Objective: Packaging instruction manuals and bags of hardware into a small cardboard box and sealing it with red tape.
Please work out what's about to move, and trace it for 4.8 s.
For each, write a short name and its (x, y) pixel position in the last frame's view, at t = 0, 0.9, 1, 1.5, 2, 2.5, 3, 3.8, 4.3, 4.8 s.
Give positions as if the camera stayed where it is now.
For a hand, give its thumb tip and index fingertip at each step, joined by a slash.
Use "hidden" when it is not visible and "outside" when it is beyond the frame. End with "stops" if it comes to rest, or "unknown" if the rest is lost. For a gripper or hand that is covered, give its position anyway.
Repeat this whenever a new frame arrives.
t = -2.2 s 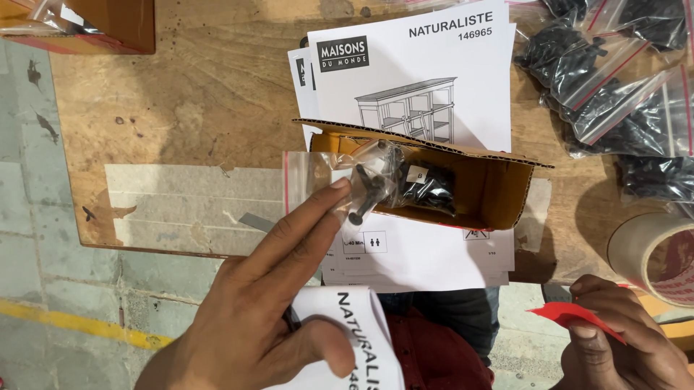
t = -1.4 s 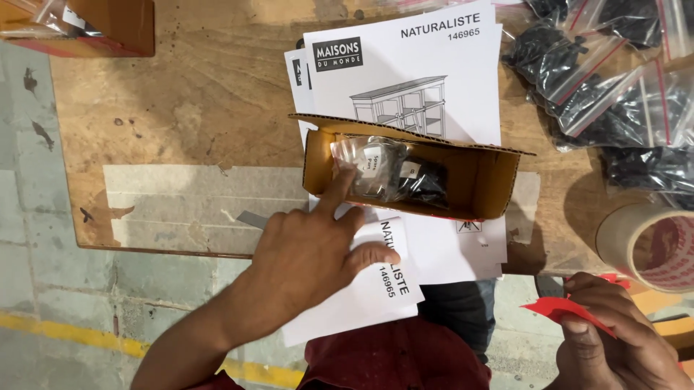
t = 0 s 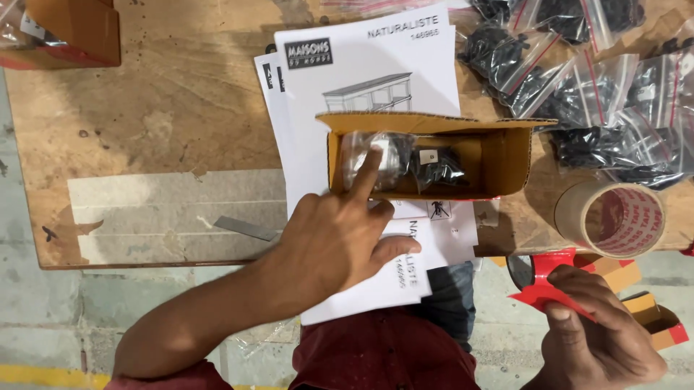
small cardboard box with red corners: (429, 158) (435, 163) (432, 168) (429, 167) (417, 123) (422, 128) (416, 122) (386, 123) (370, 195) (370, 195)
folded instruction manual: (369, 276) (434, 273) (443, 260) (395, 310) (437, 170) (431, 147) (401, 147) (377, 150) (352, 203) (352, 203)
piece of red tape: (549, 299) (547, 312) (557, 320) (573, 350) (573, 346) (555, 347) (532, 337) (486, 297) (501, 324) (489, 354)
left hand: (419, 253)/(392, 215) (442, 259)/(426, 241) (440, 246)/(419, 230) (385, 277)/(396, 268) (439, 128)/(457, 112) (438, 145)/(463, 122) (387, 178)/(437, 145) (368, 178)/(390, 143) (226, 302)/(216, 306) (382, 231)/(378, 221)
right hand: (546, 302)/(557, 296) (547, 314)/(559, 308) (558, 323)/(569, 318) (578, 356)/(586, 351) (577, 352)/(588, 347) (560, 355)/(569, 346) (534, 342)/(546, 334) (491, 305)/(502, 298) (500, 334)/(515, 336) (483, 368)/(504, 366)

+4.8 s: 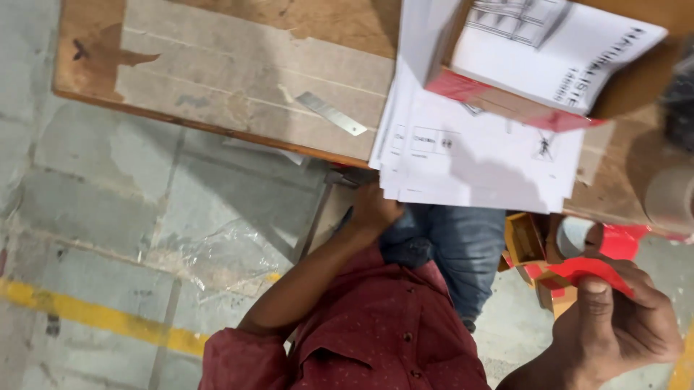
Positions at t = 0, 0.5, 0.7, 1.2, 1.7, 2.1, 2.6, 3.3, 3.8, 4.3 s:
small cardboard box with red corners: (553, 65) (553, 65) (553, 65) (553, 65) (553, 65) (646, 10) (642, 0) outside outside outside
piece of red tape: (591, 271) (608, 344) (617, 362) (623, 359) outside (667, 104) (644, 89) (641, 83) (646, 70) (661, 66)
red ribbon: hidden (342, 142) (350, 125) (416, 197) (444, 135) (440, 120) (441, 112) (439, 112) (441, 109) (434, 119)
left hand: (403, 199)/(399, 189) (394, 170)/(393, 155) (393, 151)/(393, 142) (481, 231)/(486, 220) (618, 129)/(613, 121) (617, 98)/(611, 99) (611, 90)/(608, 88) (602, 87)/(604, 84) (605, 85)/(601, 85) (605, 85)/(624, 51)
right hand: (589, 281)/(600, 285) (613, 354)/(621, 353) (622, 374)/(632, 372) (637, 373)/(646, 372) outside (687, 118)/outside (669, 95)/(692, 78) (675, 76)/outside (655, 74)/outside (669, 66)/outside

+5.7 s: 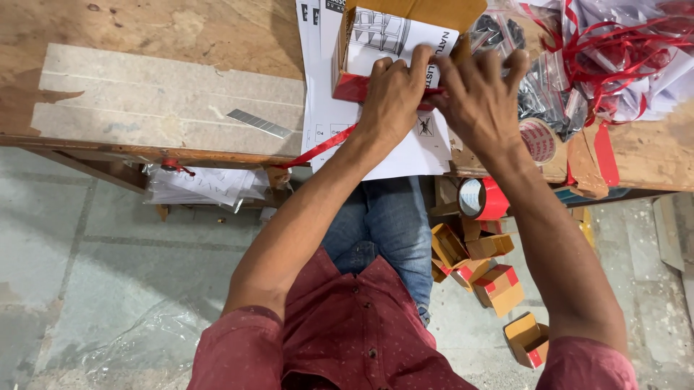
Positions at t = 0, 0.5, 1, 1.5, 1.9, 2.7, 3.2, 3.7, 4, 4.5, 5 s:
small cardboard box with red corners: (401, 54) (397, 56) (397, 56) (399, 65) (399, 71) (404, 69) (395, 83) (393, 76) (391, 78) (397, 78) (406, 69)
folded instruction manual: (399, 43) (399, 43) (399, 43) (399, 43) (400, 66) (407, 83) (397, 90) (393, 86) (386, 84) (397, 78) (406, 63)
piece of red tape: (430, 95) (430, 98) (433, 96) (436, 98) (429, 117) hidden hidden hidden hidden hidden hidden
red ribbon: (323, 146) (319, 150) (314, 153) (318, 159) (319, 164) (391, 122) stops
left hand: (412, 92)/(427, 52) (404, 95)/(425, 54) (421, 93)/(423, 51) (422, 102)/(432, 75) (415, 112)/(425, 108) (394, 92)/(391, 69) (382, 107)/(385, 105) (377, 105)/(380, 113) (374, 107)/(383, 114) (389, 109)/(392, 97) (378, 83)/(379, 63)
right hand: (430, 100)/(450, 65) (439, 110)/(449, 70) (439, 117)/(477, 71) (449, 117)/(446, 99) (451, 121)/(440, 108) (427, 86)/(425, 82) (460, 87)/(474, 56) (438, 92)/(446, 73) (416, 107)/(409, 97) (406, 110)/(415, 88) (412, 104)/(415, 91)

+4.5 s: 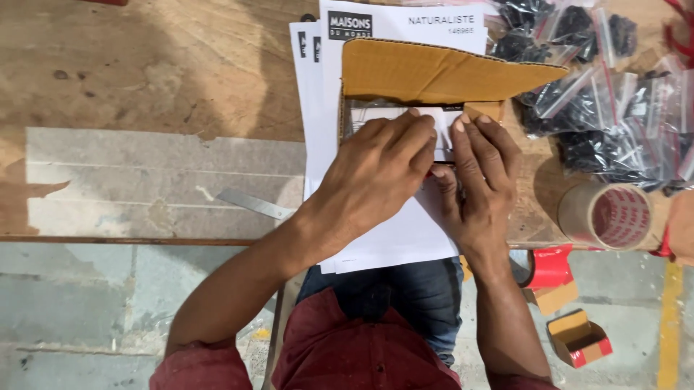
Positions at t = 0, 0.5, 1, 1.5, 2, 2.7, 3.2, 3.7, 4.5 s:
small cardboard box with red corners: (428, 106) (438, 107) (424, 106) (412, 129) (414, 134) (415, 127) (421, 128) (422, 130) (414, 135)
left hand: (409, 153)/(416, 133) (385, 140)/(384, 119) (400, 170)/(410, 144) (405, 184)/(401, 155) (364, 139)/(360, 122) (411, 98)/(431, 103) (408, 143)/(420, 141) (389, 165)/(391, 161) (386, 193)/(406, 166)
right hand: (431, 164)/(454, 125) (438, 162)/(452, 132) (524, 145)/(528, 115) (473, 148)/(470, 133) (481, 166)/(458, 129) (495, 102)/(487, 86) (469, 148)/(469, 101) (445, 146)/(455, 114) (438, 178)/(434, 147)

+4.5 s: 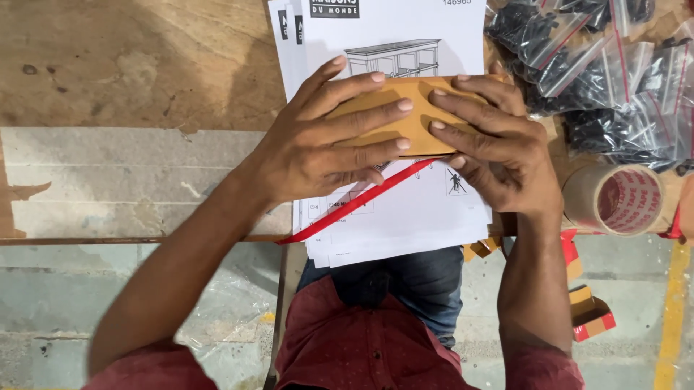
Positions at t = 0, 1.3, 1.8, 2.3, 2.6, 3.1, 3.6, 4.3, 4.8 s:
small cardboard box with red corners: (412, 119) (400, 120) (417, 110) (382, 104) (382, 106) (374, 113) (361, 112) (347, 158) (347, 158)
red ribbon: (360, 200) (360, 200) (360, 200) (335, 189) (328, 206) (409, 186) (426, 185) (377, 233) (377, 233)
metal cutter blade: (260, 205) (260, 205) (260, 205) (260, 205) (260, 205) (260, 205) (260, 205) (253, 231) (249, 247)
left hand: (384, 180)/(404, 152) (368, 164)/(380, 118) (404, 147)/(411, 113) (361, 135)/(404, 110) (346, 126)/(402, 110) (358, 154)/(378, 131) (392, 174)/(372, 135) (281, 185)/(285, 160) (249, 245)/(246, 228)
right hand: (438, 164)/(433, 131) (429, 75)/(457, 10) (486, 159)/(514, 135) (390, 187)/(357, 168) (360, 193)/(355, 182) (453, 154)/(463, 144) (471, 162)/(468, 151) (457, 292)/(446, 282) (360, 342)/(334, 339)

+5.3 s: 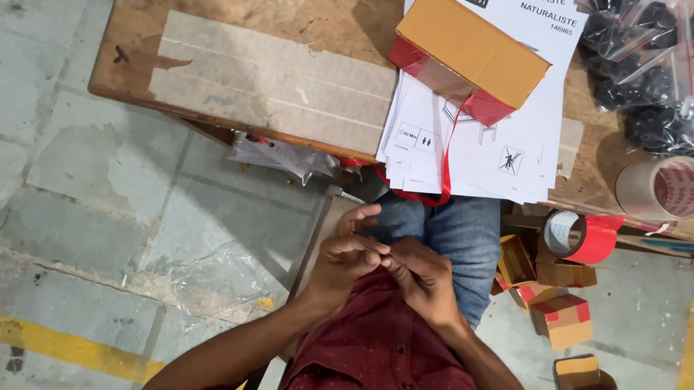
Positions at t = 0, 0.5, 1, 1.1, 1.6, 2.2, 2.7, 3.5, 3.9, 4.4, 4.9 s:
red ribbon: (446, 186) (432, 192) (390, 272) (394, 275) (436, 334) (451, 305) (444, 309) (461, 275) (459, 273) (460, 267) (456, 261)
metal cutter blade: (384, 256) (398, 252) (381, 246) (388, 252) (423, 361) (436, 347) (463, 348) (481, 293) (474, 289) (489, 289) (492, 279)
left hand: (380, 259)/(383, 249) (350, 154)/(342, 150) (361, 268)/(348, 256) (359, 274)/(337, 253) (408, 287)/(425, 294) (415, 276)/(457, 285) (444, 331)/(454, 320) (465, 311)/(433, 286) (471, 319)/(424, 291) (465, 299)/(427, 282) (456, 284)/(436, 275)
right hand: (382, 265)/(381, 253) (407, 270)/(402, 263) (402, 270)/(397, 262) (405, 280)/(399, 270) (429, 349)/(433, 340) (440, 339)/(445, 338) (469, 334)/(475, 334) (471, 285)/(473, 288) (463, 285)/(469, 293) (477, 280)/(484, 293) (479, 277)/(491, 289)

